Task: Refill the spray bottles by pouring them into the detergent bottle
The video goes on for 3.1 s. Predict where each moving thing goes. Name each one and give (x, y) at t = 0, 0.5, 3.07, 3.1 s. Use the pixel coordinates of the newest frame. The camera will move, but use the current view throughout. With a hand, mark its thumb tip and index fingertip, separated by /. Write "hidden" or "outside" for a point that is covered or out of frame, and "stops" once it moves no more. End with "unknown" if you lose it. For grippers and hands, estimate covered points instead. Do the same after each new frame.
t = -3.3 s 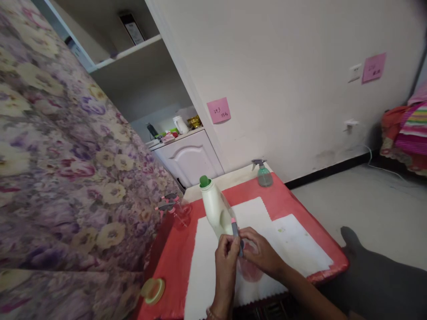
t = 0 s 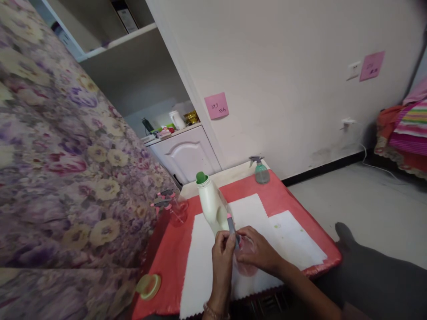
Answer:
pink spray bottle: (245, 259) (244, 256) (167, 231) (167, 231)
left hand: (234, 234)/(236, 240) (236, 249)/(238, 239) (178, 233)/(161, 237) (178, 233)/(161, 237)
right hand: (239, 259)/(235, 237) (250, 270)/(243, 237) (258, 263)/(251, 253) (258, 264)/(250, 253)

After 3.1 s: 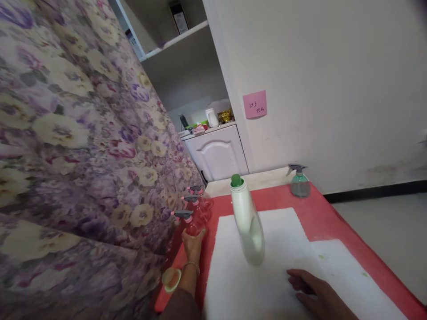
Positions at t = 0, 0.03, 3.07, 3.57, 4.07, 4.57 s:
green spray bottle body: (300, 186) (300, 186) (300, 181) (335, 182) (290, 285) (292, 295)
grey spray head with pale green trigger and tube: (297, 168) (297, 168) (298, 164) (340, 155) (281, 254) (281, 273)
right hand: (298, 294)/(286, 275) (298, 294)/(286, 276) (296, 186)/(304, 175) (327, 189)/(338, 175) (297, 317)/(282, 258) outside/(280, 264)

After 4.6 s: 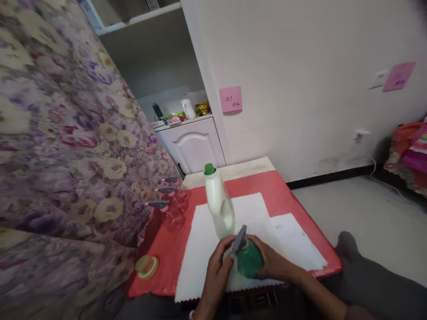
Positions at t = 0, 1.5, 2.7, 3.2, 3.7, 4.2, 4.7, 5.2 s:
green spray bottle body: (249, 259) (254, 255) (255, 256) (255, 256) (257, 258) stops
left hand: (233, 252)/(236, 239) (246, 247)/(247, 232) (239, 247)/(246, 232) (241, 253)/(244, 233) (247, 254)/(245, 235) stops
right hand: (255, 280)/(243, 238) (255, 273)/(246, 233) (247, 249)/(245, 239) (246, 249)/(247, 237) (248, 248)/(244, 239) (248, 250)/(245, 235) stops

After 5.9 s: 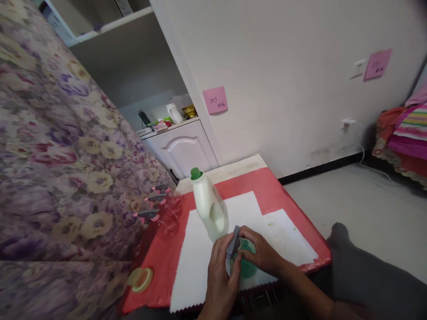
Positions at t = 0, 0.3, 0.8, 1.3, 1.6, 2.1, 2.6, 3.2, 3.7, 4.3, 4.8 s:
grey spray head with pale green trigger and tube: (233, 244) (233, 244) (232, 244) (232, 241) (232, 243) (233, 241) (229, 231) (228, 235) (222, 234) (209, 239) (191, 244)
left hand: (237, 255)/(235, 237) (237, 254)/(235, 235) (236, 253)/(234, 234) (237, 258)/(231, 233) (236, 265)/(232, 233) (231, 246)/(237, 229) (235, 236)/(231, 234) (238, 245)/(233, 234) (233, 244)/(228, 231) (224, 245)/(217, 234) (204, 251)/(196, 234)
right hand: (239, 253)/(236, 245) (241, 254)/(238, 243) (240, 252)/(234, 243) (237, 252)/(233, 243) (239, 251)/(234, 245) (240, 251)/(232, 243) (240, 273)/(234, 237) (242, 282)/(235, 237) (244, 283)/(237, 237) (246, 284)/(237, 237) (247, 286)/(239, 238)

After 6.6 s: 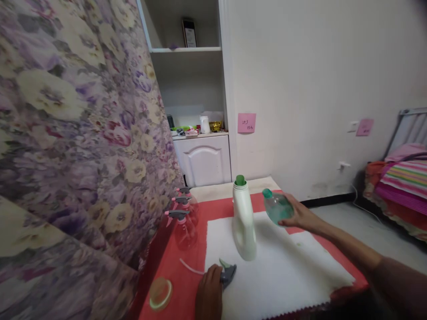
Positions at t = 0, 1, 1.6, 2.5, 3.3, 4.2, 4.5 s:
green spray bottle body: (278, 207) (256, 174) (257, 173) (256, 171) stops
right hand: (280, 220)/(275, 195) (269, 181)/(255, 164) (271, 177)/(255, 162) (270, 174)/(254, 162) (270, 172)/(252, 162) (270, 169)/(251, 161) (269, 168)/(251, 161)

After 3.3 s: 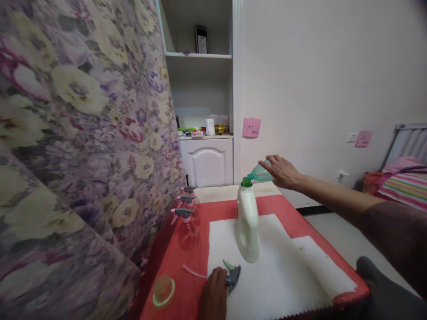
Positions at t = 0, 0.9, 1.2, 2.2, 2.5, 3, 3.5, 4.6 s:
green spray bottle body: (262, 172) (262, 171) (261, 171) (256, 169) (255, 170) (255, 171) (256, 171) (294, 248)
left hand: (220, 286)/(227, 273) (219, 286)/(227, 273) (220, 286)/(228, 274) (220, 287)/(230, 276) (220, 287)/(229, 276) (220, 286)/(229, 276) (220, 285)/(229, 275) (218, 278)/(224, 267)
right hand: (276, 174)/(259, 164) (277, 172)/(258, 163) (276, 171)/(258, 163) (265, 166)/(251, 162) (262, 167)/(250, 163) (262, 171)/(249, 166) (265, 170)/(250, 165) (294, 259)/(289, 233)

